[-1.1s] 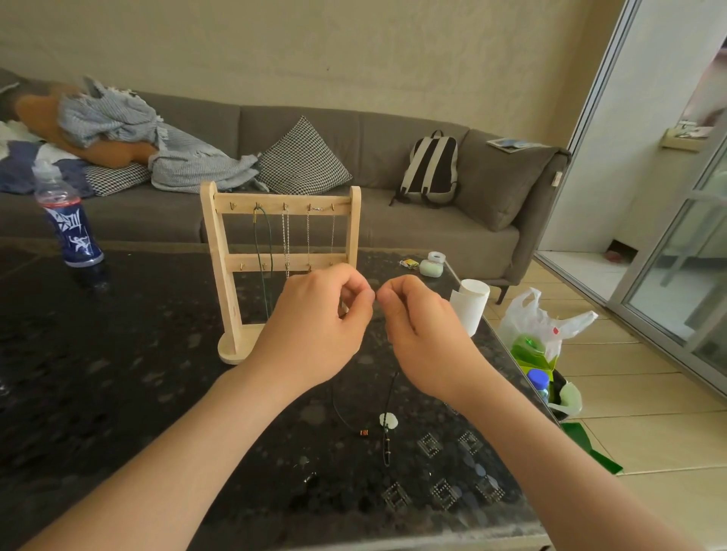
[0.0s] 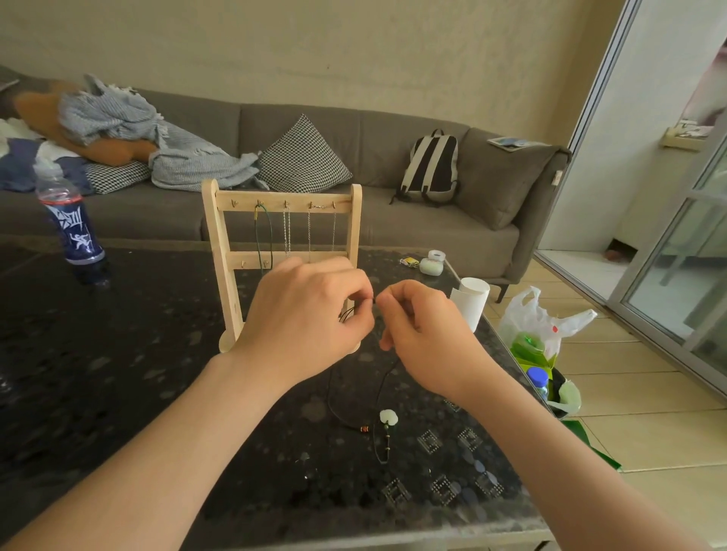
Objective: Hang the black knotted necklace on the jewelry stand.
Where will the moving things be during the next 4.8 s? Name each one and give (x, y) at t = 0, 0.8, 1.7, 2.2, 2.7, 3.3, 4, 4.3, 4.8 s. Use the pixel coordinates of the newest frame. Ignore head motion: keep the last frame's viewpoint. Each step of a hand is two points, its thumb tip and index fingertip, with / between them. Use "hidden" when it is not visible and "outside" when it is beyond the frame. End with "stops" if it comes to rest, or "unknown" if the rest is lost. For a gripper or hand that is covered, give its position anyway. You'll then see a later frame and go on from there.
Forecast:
black cord necklace with pale jade pendant: (382, 409) (380, 409) (345, 372) (340, 367) (335, 350) (363, 345) (347, 349) (338, 367) (280, 247)
left hand: (370, 297)/(367, 304) (360, 303)/(354, 306) (320, 268)/(319, 275) (317, 270)/(318, 271) (326, 281)/(327, 285) (293, 260)/(292, 262) (264, 250)/(285, 252) (321, 261)/(340, 283) (257, 237)/(259, 243)
right hand: (382, 295)/(378, 311) (382, 303)/(378, 318) (410, 313)/(415, 312) (402, 310)/(406, 298) (456, 302)/(467, 282) (454, 323)/(451, 294) (355, 295)/(345, 317) (326, 275)/(312, 296) (297, 245)/(296, 251)

